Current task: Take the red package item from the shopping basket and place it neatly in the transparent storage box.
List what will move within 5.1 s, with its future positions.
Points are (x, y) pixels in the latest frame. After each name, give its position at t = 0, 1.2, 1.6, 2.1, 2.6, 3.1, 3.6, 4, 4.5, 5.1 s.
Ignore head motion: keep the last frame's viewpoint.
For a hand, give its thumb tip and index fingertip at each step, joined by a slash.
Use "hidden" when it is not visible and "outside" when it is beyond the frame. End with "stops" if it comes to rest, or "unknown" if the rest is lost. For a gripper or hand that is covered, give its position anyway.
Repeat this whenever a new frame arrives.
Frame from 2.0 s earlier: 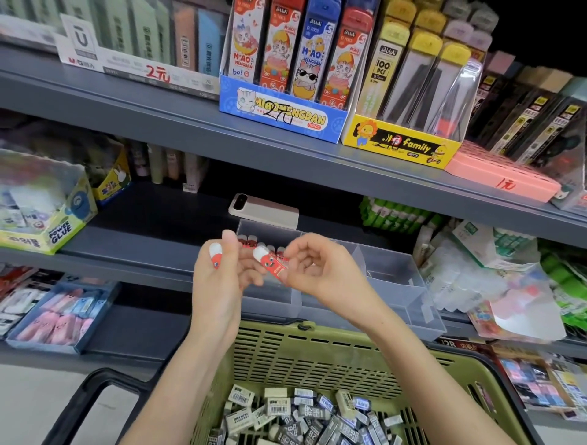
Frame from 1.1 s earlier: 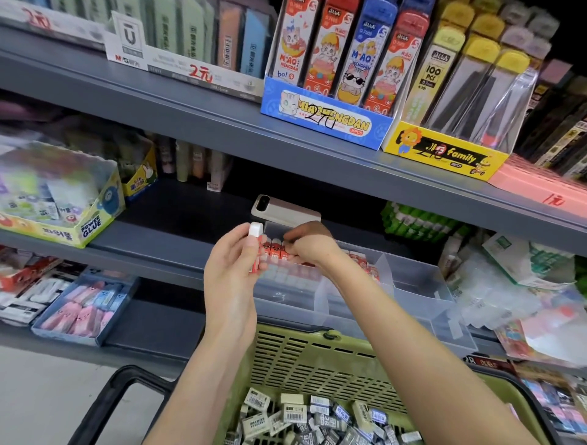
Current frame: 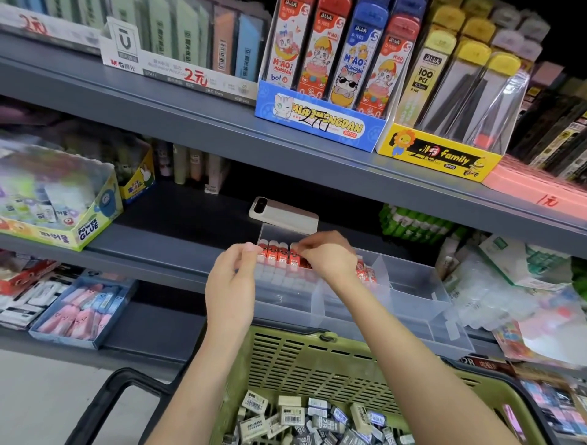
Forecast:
red and white eraser: hidden outside outside outside outside outside outside outside (382, 308) (305, 261)
red and white eraser: hidden hidden hidden hidden hidden hidden (290, 437) outside (296, 317) (269, 257)
red and white eraser: hidden hidden hidden hidden hidden hidden outside outside (282, 351) (246, 257)
red and white eraser: hidden outside outside outside outside outside (277, 412) (279, 425) (271, 321) (236, 260)
left hand: (248, 244)/(265, 247) (240, 353)/(243, 348) (243, 401)/(244, 387) (249, 401)/(246, 386) (244, 406)/(241, 396) outside/(342, 417) (299, 420)/(298, 388) (304, 426)/(301, 411) (309, 299)/(299, 306) (273, 241)/(269, 242)
right hand: (292, 241)/(294, 246) outside outside outside outside outside/(309, 422) outside outside (373, 308)/(386, 292) (307, 252)/(312, 248)

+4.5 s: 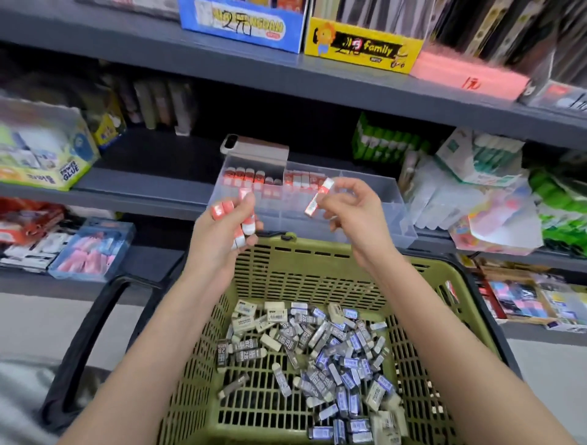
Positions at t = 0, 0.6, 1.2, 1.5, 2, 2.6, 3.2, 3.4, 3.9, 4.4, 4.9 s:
red and white eraser: (319, 196) (268, 179) stops
red and white eraser: (247, 211) (224, 168) (232, 181) (232, 193) (269, 155) (275, 178) hidden hidden hidden hidden hidden
red and white eraser: (238, 238) (200, 168) (209, 166) (211, 171) (214, 180) (214, 164) (235, 158) (237, 166) (263, 178) (229, 174) hidden
red and white eraser: (221, 210) (192, 171) (200, 172) (186, 170) (197, 175) (197, 173) (202, 178) (203, 175) (221, 178) (199, 170) (222, 165)
left hand: (255, 194)/(250, 203) (225, 154)/(221, 155) (234, 152)/(233, 154) (196, 143)/(216, 158) (211, 156)/(214, 146) (215, 151)/(219, 150) (233, 161)/(228, 163) (220, 150)/(233, 168) (239, 151)/(251, 169) (193, 157)/(199, 147) (211, 156)/(211, 159)
right hand: (318, 202)/(328, 187) (271, 173)/(277, 170) (234, 159)/(230, 161) (242, 195)/(226, 172) (271, 147)/(275, 146) (265, 167)/(266, 158) (250, 143)/(240, 148) (246, 166)/(246, 161) (262, 186)/(265, 177) (230, 173)/(236, 172) (222, 150)/(216, 156)

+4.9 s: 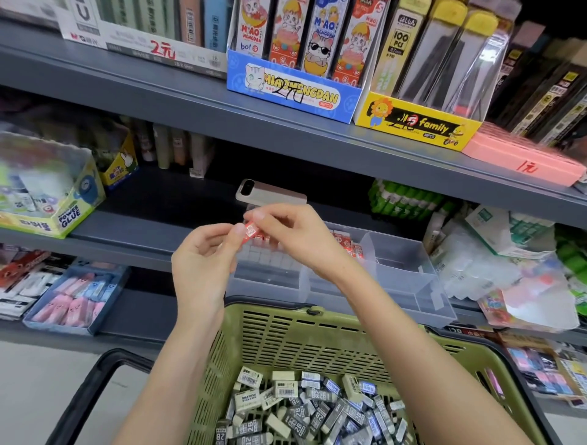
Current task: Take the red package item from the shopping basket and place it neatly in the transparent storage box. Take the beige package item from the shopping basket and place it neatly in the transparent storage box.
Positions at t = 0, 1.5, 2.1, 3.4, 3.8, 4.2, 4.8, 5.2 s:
beige eraser: hidden hidden (289, 386) outside outside outside outside outside
left hand: (239, 221)/(238, 223) (261, 269)/(250, 252) (291, 392)/(291, 368) (357, 431)/(353, 422) (364, 426)/(359, 420) (364, 427)/(361, 420) (369, 438)/(361, 427) (373, 443)/(365, 431)
right hand: (252, 215)/(244, 220) (339, 361)/(336, 359) (354, 397)/(358, 386) outside outside outside outside outside

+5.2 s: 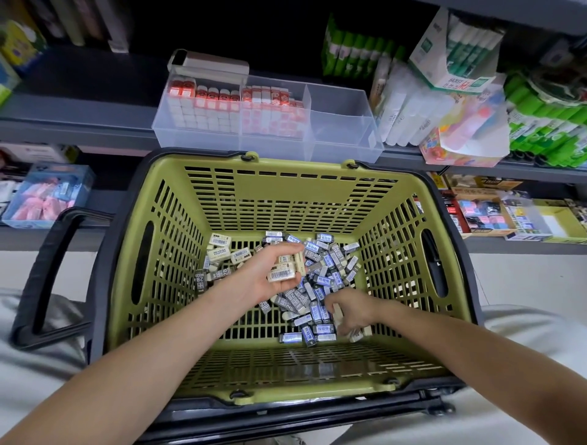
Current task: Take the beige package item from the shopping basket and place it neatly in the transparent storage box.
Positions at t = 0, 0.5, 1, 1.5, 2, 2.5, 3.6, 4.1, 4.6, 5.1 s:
beige eraser: hidden (326, 216) (270, 188) (278, 137) (339, 114) (321, 115) (321, 108) stops
beige eraser: hidden hidden hidden hidden (288, 133) (279, 95) (344, 61) (315, 118) (318, 110) (322, 99)
beige eraser: hidden hidden hidden (243, 159) (264, 133) (257, 95) (275, 81) (268, 87) (284, 90) (340, 63)
beige eraser: hidden hidden hidden hidden hidden (286, 116) (292, 90) (289, 103) (293, 107) (297, 111)
beige eraser: (282, 273) (285, 260) (243, 220) (250, 189) (265, 164) (259, 129) (272, 112) (268, 119) (275, 127) (272, 119)
left hand: (308, 253)/(307, 251) (288, 205)/(314, 234) (257, 163)/(270, 179) (268, 135)/(291, 145) (291, 125)/(301, 129) (281, 86)/(287, 94) (301, 70)/(294, 80) (266, 63)/(295, 79) (275, 62)/(300, 92) (262, 56)/(311, 90)
right hand: (340, 333)/(330, 313) (295, 237)/(308, 217) (238, 183)/(241, 152) (266, 126)/(267, 114) (324, 113)/(337, 105) (318, 110)/(321, 102) (348, 60)/(351, 61) (314, 99)/(316, 108) (280, 105)/(275, 76) (346, 58)/(342, 68)

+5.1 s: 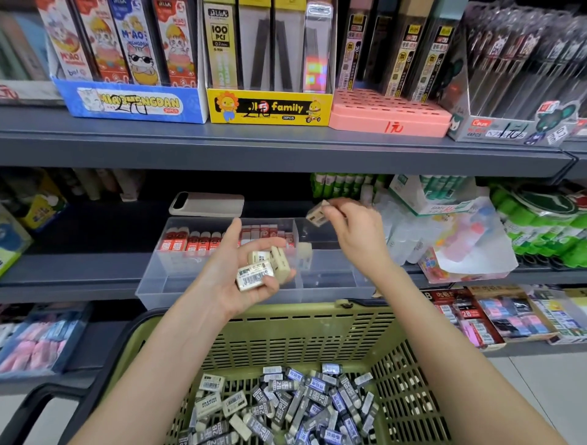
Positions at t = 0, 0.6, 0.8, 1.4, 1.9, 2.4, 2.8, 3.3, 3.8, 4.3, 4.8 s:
beige eraser: (318, 214) (303, 237) stops
beige eraser: (280, 263) (284, 250) (281, 235) (317, 223) hidden hidden hidden (306, 258) stops
beige eraser: (254, 275) (259, 270) (265, 268) (273, 256) (274, 249) (310, 253) (332, 235) (319, 256) stops
beige eraser: (260, 258) hidden hidden hidden (263, 260) (274, 256) (284, 253) (288, 243) (311, 242) (320, 249) (322, 255)
left hand: (243, 217)/(290, 246) (276, 252)/(282, 240) (282, 237)/(283, 230) (286, 240)/(286, 232) (275, 231)/(277, 230) (304, 226)/(321, 236) (286, 242)/(292, 235) (290, 232)/(289, 232) (314, 251)/(309, 240) (311, 283)/(300, 266) (265, 320)/(260, 310)
right hand: (325, 204)/(324, 208) (309, 214)/(309, 227) (284, 238)/(296, 256) (323, 224)/(317, 213) (313, 227)/(309, 214) (293, 261)/(300, 236) (335, 226)/(334, 220) (321, 239)/(327, 256) (314, 236)/(305, 233) (326, 237)/(316, 239) (336, 284)/(328, 274)

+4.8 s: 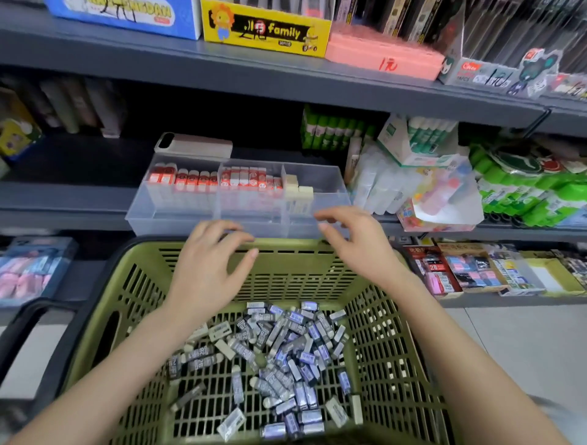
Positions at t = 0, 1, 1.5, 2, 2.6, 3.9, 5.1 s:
bunch of beige erasers: hidden hidden (271, 370) (259, 369) (224, 358) (125, 310) (144, 304)
left hand: (253, 248)/(248, 243) (270, 374)/(275, 357) (284, 379)/(287, 373) (281, 357)/(284, 361) (242, 349)/(249, 357) (144, 276)/(160, 287) (161, 287)/(158, 271)
right hand: (320, 223)/(313, 215) (335, 419)/(353, 413) (319, 404)/(329, 402) (309, 377)/(320, 380) (311, 367)/(320, 367) (218, 368)/(220, 319) (196, 310)/(196, 295)

